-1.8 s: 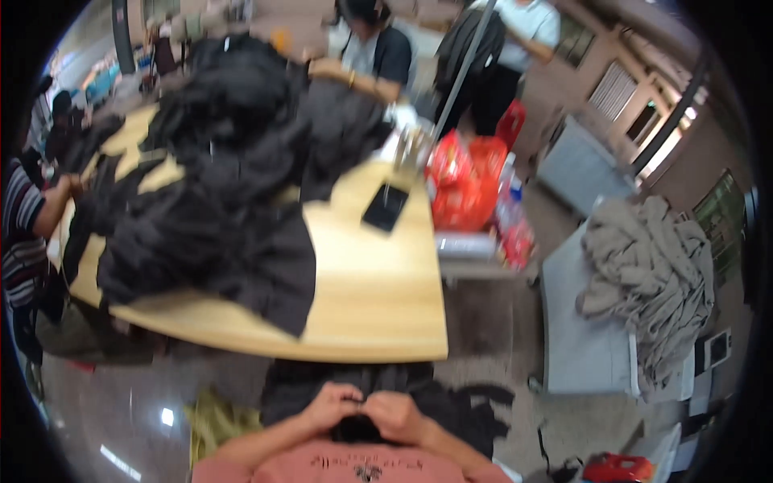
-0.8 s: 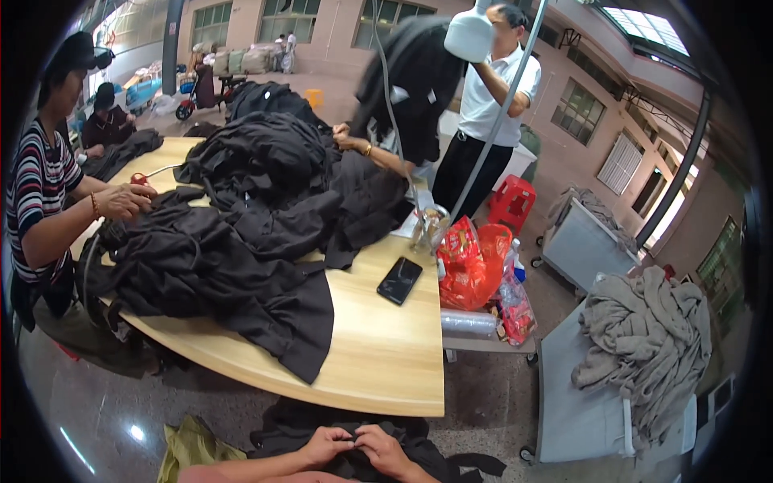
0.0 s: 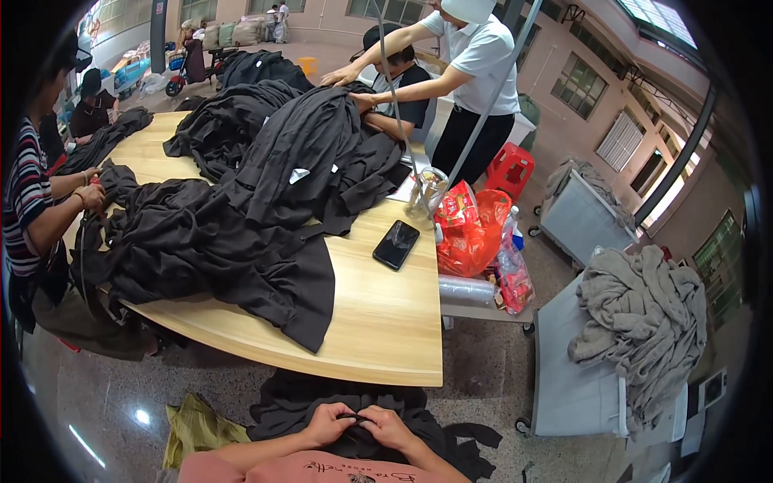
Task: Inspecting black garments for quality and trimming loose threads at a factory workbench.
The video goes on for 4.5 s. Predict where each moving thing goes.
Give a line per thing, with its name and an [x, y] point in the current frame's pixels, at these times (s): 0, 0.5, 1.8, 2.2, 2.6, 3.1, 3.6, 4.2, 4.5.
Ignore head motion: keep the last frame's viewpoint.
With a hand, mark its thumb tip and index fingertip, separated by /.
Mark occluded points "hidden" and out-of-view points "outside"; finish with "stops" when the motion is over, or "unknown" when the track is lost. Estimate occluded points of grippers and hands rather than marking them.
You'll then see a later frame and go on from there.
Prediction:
left hand: [355, 420]/[354, 417] [352, 412]/[349, 409] [278, 270]/[333, 222] [275, 278]/[333, 235] [278, 285]/[332, 249] [283, 291]/[331, 264] [350, 404]/[355, 400] [345, 413]/[349, 410] [344, 408]/[348, 404]
right hand: [360, 423]/[357, 415] [357, 413]/[360, 413] [358, 407]/[359, 403] stops

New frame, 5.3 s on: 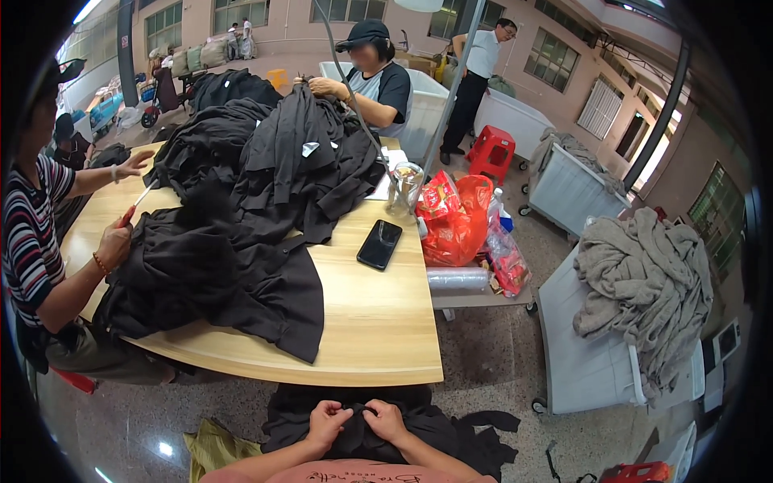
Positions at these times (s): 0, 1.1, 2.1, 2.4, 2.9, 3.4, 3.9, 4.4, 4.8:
left hand: [349, 411]/[341, 407] [344, 414]/[345, 410] [342, 423]/[347, 422] [325, 421]/[330, 418] [318, 414]/[321, 412] [315, 414]/[315, 415] [375, 439]/[372, 438] [359, 432]/[364, 431] [359, 431]/[361, 429]
right hand: [363, 411]/[365, 407] [362, 410]/[363, 406] [396, 420]/[391, 413] [392, 434]/[389, 426] [396, 429]/[392, 424] [372, 454]/[366, 451] [367, 449]/[360, 446] [363, 436]/[358, 434] [363, 431]/[360, 429]

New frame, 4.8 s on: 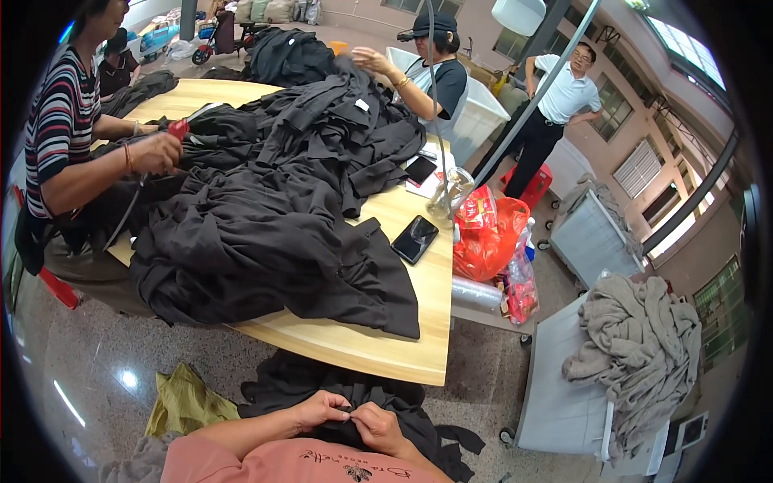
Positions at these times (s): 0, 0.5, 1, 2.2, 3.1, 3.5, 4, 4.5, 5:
black garment: [344, 405] [346, 401] [347, 407] [404, 439] [368, 437] [355, 433] [389, 439] [389, 439] [431, 442]
left hand: [348, 416]/[351, 415] [347, 423]/[350, 417] [346, 418]/[348, 414] [382, 480]/outside [353, 412]/[355, 401] [282, 443]/[279, 438] [377, 434]/[392, 416] [407, 421]/[406, 423] [396, 463]/[393, 465]
right hand: [354, 418]/[352, 415] [353, 419]/[352, 417] [353, 418]/[356, 411] [337, 420]/[339, 399] [421, 474]/[424, 475] [409, 420]/[412, 418] [432, 447]/[442, 441] [403, 422]/[404, 405] [480, 453]/[489, 451]

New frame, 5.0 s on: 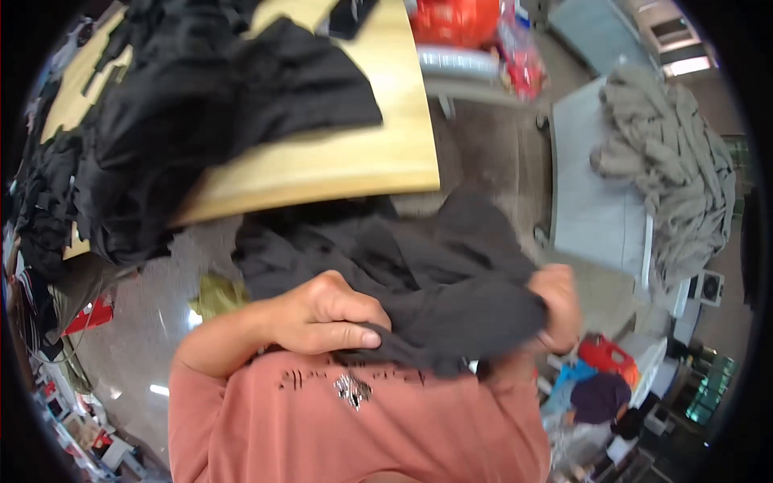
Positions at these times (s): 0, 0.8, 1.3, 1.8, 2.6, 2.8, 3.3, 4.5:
black garment: [423, 290] [349, 255] [364, 261] [362, 252] [351, 258] [343, 256] [346, 247] [350, 253]
left hand: [371, 340]/[373, 339] [341, 253]/[347, 253] [340, 267]/[338, 258] [339, 263]/[342, 260] [355, 264]/[358, 262] [353, 257]/[359, 253] [355, 249]/[358, 247] [352, 246]/[351, 241]
right hand: [503, 298]/[515, 294] [352, 267]/[369, 249] [382, 253]/[379, 248] [374, 264]/[373, 253] [360, 268]/[354, 264] [360, 263]/[353, 261] [359, 254]/[356, 249] [361, 250]/[356, 247]

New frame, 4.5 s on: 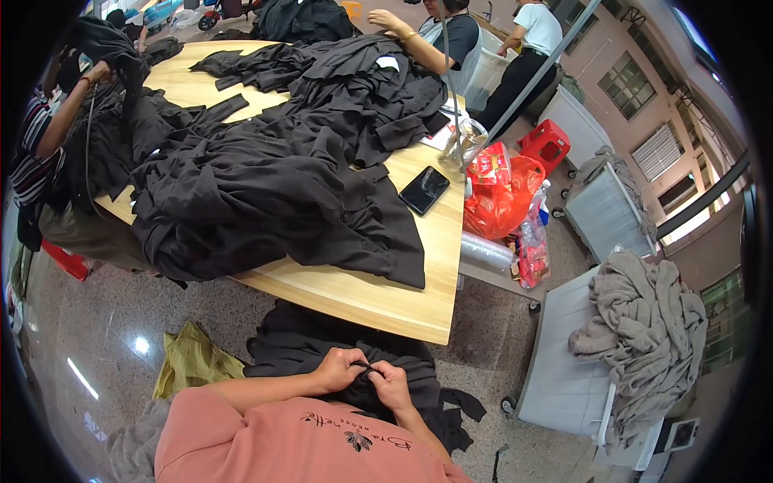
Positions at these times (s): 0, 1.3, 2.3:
black garment: [360, 372] [378, 372] [371, 371]
left hand: [364, 367]/[365, 364] [360, 370]/[364, 370] [342, 364]/[346, 362]
right hand: [368, 373]/[365, 369] [416, 375]/[416, 367] [400, 383]/[398, 375]

